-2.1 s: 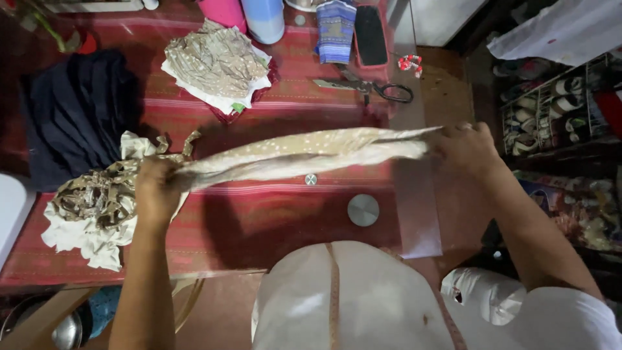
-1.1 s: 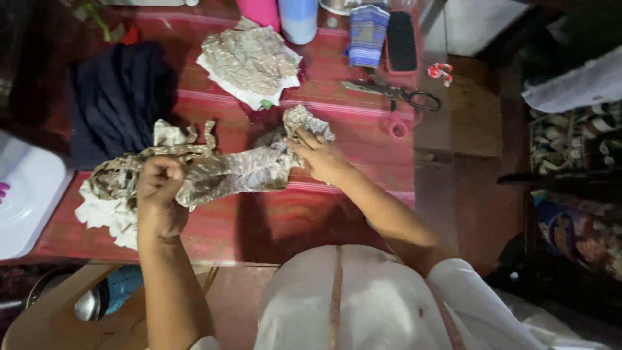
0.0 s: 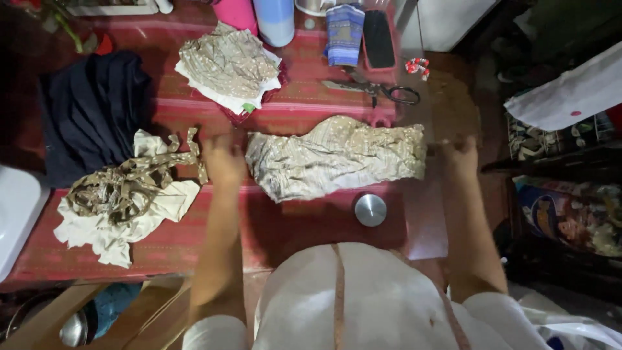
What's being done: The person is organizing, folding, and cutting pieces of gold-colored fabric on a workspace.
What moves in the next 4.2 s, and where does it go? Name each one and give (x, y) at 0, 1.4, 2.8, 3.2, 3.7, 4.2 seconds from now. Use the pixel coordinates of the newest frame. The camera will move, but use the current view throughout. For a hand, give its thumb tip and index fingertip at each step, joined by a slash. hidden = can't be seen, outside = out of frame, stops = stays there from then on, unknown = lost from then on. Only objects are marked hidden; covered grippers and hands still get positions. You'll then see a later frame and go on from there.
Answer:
long gold dotted fabric piece: (335, 157) (293, 161) (320, 134) (331, 129) (329, 175) (332, 177)
left hand: (238, 145)/(231, 137) (154, 175)/(154, 160) (182, 104)/(176, 93) (219, 159)/(205, 152) (241, 209)/(224, 201) (231, 203)/(225, 197)
right hand: (442, 139)/(459, 133) (390, 161)/(392, 161) (476, 136)/(483, 110) (448, 157)/(454, 155) (434, 198)/(432, 190) (433, 198)/(436, 196)

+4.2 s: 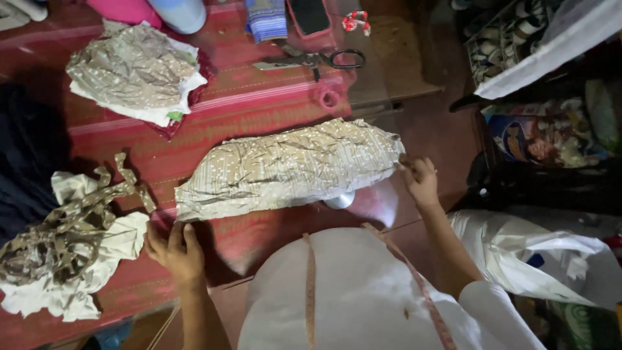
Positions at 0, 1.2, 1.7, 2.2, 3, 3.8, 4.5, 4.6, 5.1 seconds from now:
long gold dotted fabric piece: (292, 168) (298, 164) (284, 169) (286, 171) (232, 184) (220, 187) (210, 189) stops
scissors with pink and black handles: (314, 60) (314, 60) (314, 60) (314, 60) (314, 60) (320, 62) (339, 113) (347, 126) (358, 187)
left hand: (189, 225)/(181, 220) (206, 200)/(199, 203) (174, 219)/(167, 215) (179, 218)/(167, 215) (105, 255)/(105, 252) (321, 162)/(322, 143) (307, 148)/(303, 130) stops
right hand: (400, 165)/(403, 162) (355, 165)/(363, 138) (371, 173)/(380, 138) (390, 161)/(391, 138) (325, 163)/(329, 133) (336, 90)/(345, 65) (358, 141)/(360, 137) (367, 154)/(369, 152) (355, 217)/(358, 204)

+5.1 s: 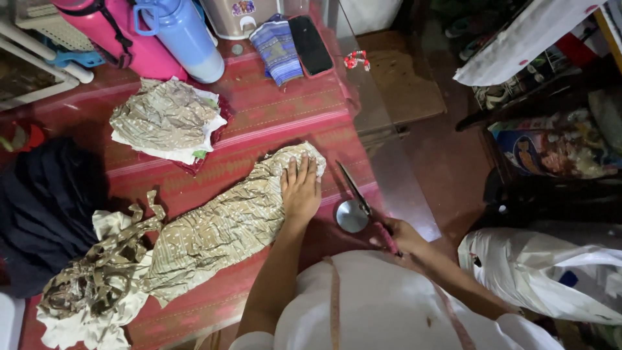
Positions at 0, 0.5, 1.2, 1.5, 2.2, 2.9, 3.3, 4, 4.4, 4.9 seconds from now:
long gold dotted fabric piece: (231, 222) (232, 222) (231, 222) (230, 224) (229, 223) (228, 227) (227, 233) (221, 238) (223, 240) (217, 248)
scissors with pink and black handles: (369, 212) (366, 213) (356, 190) (351, 188) (344, 177) (334, 149) (334, 120) (330, 134) stops
left hand: (319, 179)/(315, 159) (319, 179)/(315, 159) (318, 181)/(321, 162) (317, 182)/(321, 165) (316, 184)/(323, 168) (313, 184)/(312, 171) (255, 206)/(243, 189) (203, 279)/(193, 267) (267, 235)/(257, 223) (263, 240)/(257, 232)
right hand: (370, 242)/(372, 229) (370, 228)/(367, 222) (362, 203)/(363, 203) (358, 204)/(360, 200) (351, 186)/(354, 188) (355, 164)/(356, 158) (353, 144)/(364, 137) (306, 161)/(308, 151) (321, 153)/(321, 148) (324, 183)/(321, 176)

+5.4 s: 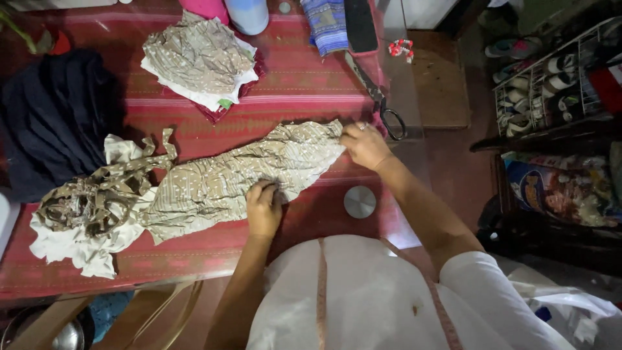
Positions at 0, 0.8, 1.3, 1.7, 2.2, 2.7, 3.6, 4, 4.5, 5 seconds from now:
long gold dotted fabric piece: (243, 180) (245, 181) (246, 181) (255, 181) (288, 190) (294, 114) (324, 165) (330, 164) (330, 167) (329, 159)
left hand: (277, 192)/(277, 187) (284, 204)/(280, 197) (282, 199)/(280, 190) (266, 193)/(267, 189) (237, 205)/(245, 198) (212, 133)/(219, 135) (315, 205)/(311, 200) (331, 185)/(332, 179) (364, 193)/(365, 190) (391, 201)/(392, 190)
right hand: (343, 142)/(342, 143) (350, 136)/(348, 132) (359, 131)/(360, 127) (366, 133)/(368, 131) (393, 133)/(395, 134) (387, 99)/(388, 97) (415, 189)/(414, 190) (416, 200)/(418, 198) (411, 191)/(418, 191) (386, 163)/(380, 157)

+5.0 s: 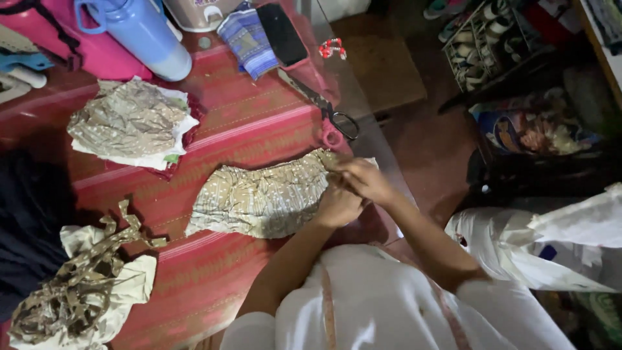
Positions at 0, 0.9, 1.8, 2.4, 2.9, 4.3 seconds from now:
long gold dotted fabric piece: (277, 196) (284, 191) (278, 198) (269, 211) (272, 211) (272, 194)
left hand: (364, 203)/(362, 192) (285, 212)/(261, 178) (198, 226)/(187, 219) (166, 251)/(159, 257) (169, 252)/(162, 260) (306, 204)/(305, 174)
right hand: (344, 172)/(336, 168) (325, 192)/(318, 159) stops

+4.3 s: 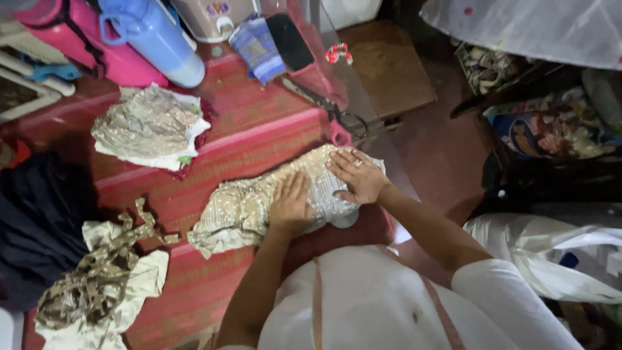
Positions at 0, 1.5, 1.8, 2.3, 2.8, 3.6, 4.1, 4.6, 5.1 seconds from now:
long gold dotted fabric piece: (277, 196) (251, 205) (252, 203) (267, 201) (271, 199) (270, 202) (270, 202) (274, 198) (278, 195)
left hand: (310, 207)/(310, 178) (321, 209)/(301, 174) (324, 202)/(304, 171) (335, 192)/(318, 164) (335, 172)/(338, 147) (300, 186)/(297, 175) (307, 197)/(293, 172) (299, 209)/(288, 180) (311, 199)/(310, 175)
right hand: (331, 198)/(324, 165) (270, 223)/(272, 214) (277, 220)/(277, 211) (322, 185)/(320, 177) (350, 174)/(353, 171) (314, 230)/(304, 225) (317, 210)/(314, 212) (313, 213)/(310, 210) (361, 220)/(358, 212)

